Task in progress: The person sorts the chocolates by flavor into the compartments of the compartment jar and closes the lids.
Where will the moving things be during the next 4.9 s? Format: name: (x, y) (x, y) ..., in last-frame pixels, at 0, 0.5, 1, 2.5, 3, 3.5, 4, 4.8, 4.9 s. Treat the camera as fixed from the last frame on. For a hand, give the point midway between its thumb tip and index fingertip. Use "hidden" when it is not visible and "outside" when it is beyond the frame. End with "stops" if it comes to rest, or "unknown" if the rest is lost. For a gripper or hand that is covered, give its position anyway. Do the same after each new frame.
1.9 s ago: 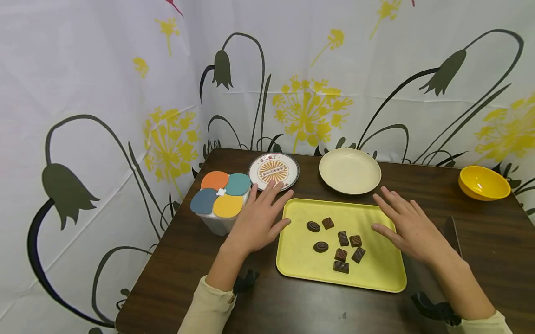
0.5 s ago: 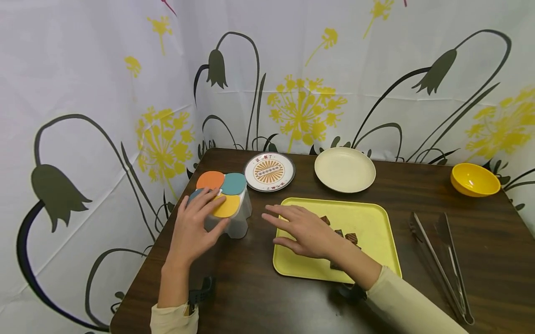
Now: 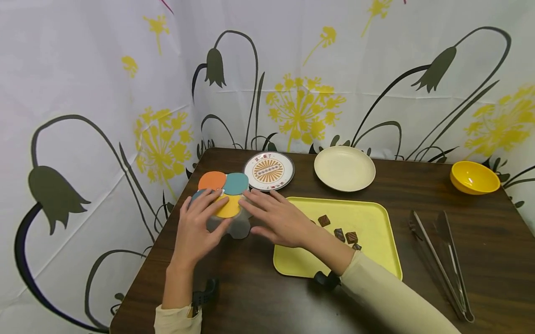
compartment jar with colored lids: (223, 203) (233, 208) (241, 214) stops
left hand: (221, 209) (234, 216) (242, 221) (244, 220) (244, 218) (243, 214) (239, 205) stops
right hand: (237, 216) (239, 217) (247, 221) (250, 219) (250, 218) (248, 214) (251, 206) (275, 222) (285, 223)

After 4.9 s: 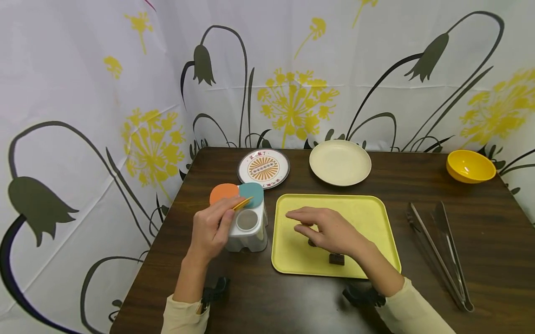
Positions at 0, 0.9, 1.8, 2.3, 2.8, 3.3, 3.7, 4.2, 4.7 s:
metal tongs: (443, 251) (443, 251) (440, 244) (441, 244) (445, 239) (418, 227) (378, 225) (349, 224) (347, 225)
right hand: (281, 222) (429, 222) (426, 237) (428, 234) (434, 232) (405, 225) (367, 224) (341, 226) (337, 226)

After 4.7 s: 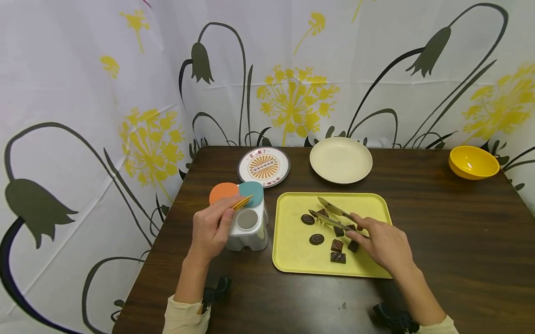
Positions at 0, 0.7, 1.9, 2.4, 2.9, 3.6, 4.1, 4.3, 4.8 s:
metal tongs: (348, 224) (346, 222) (331, 214) (305, 219) (282, 223) (278, 225) (279, 225) (290, 222) (348, 216)
square brown chocolate: (323, 213) (323, 210) (301, 201) (273, 209) (249, 215) (245, 219) hidden hidden hidden
right hand: (338, 224) (337, 223) (327, 218) (304, 224) (281, 226) (276, 228) (277, 228) (289, 224) (344, 220)

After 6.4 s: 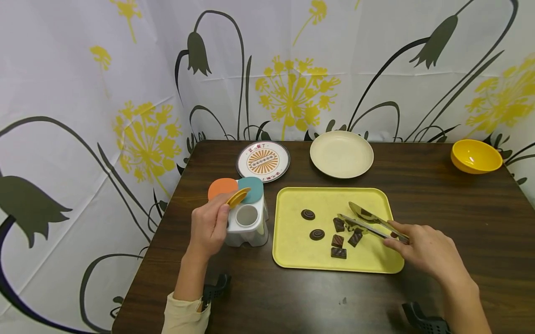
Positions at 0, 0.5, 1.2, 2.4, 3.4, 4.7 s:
metal tongs: (380, 227) (382, 228) (384, 224) (374, 218) (299, 213) (275, 217)
square brown chocolate: (352, 225) (353, 224) (356, 215) (342, 208) (264, 207) (240, 214)
right hand: (373, 230) (372, 231) (375, 227) (366, 221) (298, 217) (275, 221)

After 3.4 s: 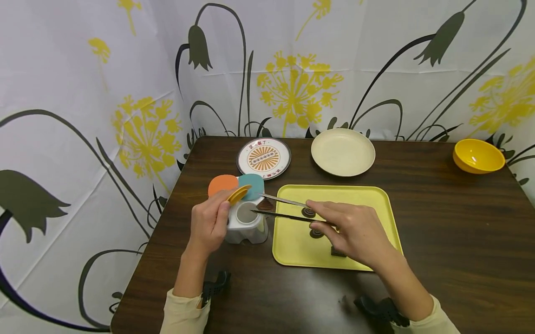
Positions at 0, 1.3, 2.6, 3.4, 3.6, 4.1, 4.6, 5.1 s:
metal tongs: (300, 212) (275, 216) (286, 218) (357, 232) (361, 236) stops
square brown chocolate: (265, 205) (243, 211) hidden hidden hidden hidden hidden hidden
right hand: (299, 215) (275, 219) (286, 222) (350, 235) (356, 239) stops

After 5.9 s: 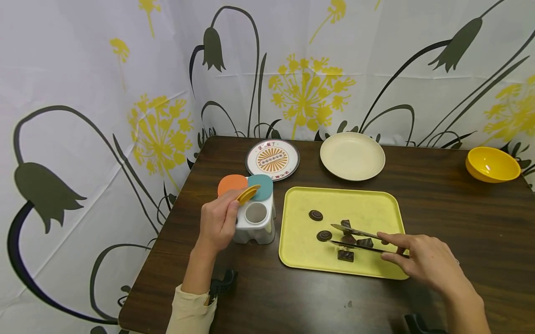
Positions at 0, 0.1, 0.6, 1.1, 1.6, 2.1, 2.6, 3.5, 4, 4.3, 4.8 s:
metal tongs: (373, 242) (374, 242) (375, 243) (368, 237) (349, 226) (323, 214) (293, 213) (285, 215) (285, 216) (289, 217) (310, 217)
square brown chocolate: (349, 239) (350, 239) (351, 240) (343, 231) (321, 222) (293, 212) (264, 214) (256, 215) hidden hidden hidden
right hand: (367, 245) (368, 245) (369, 244) (365, 239) (348, 230) (321, 217) (293, 216) (284, 217) (285, 218) (290, 219) (308, 220)

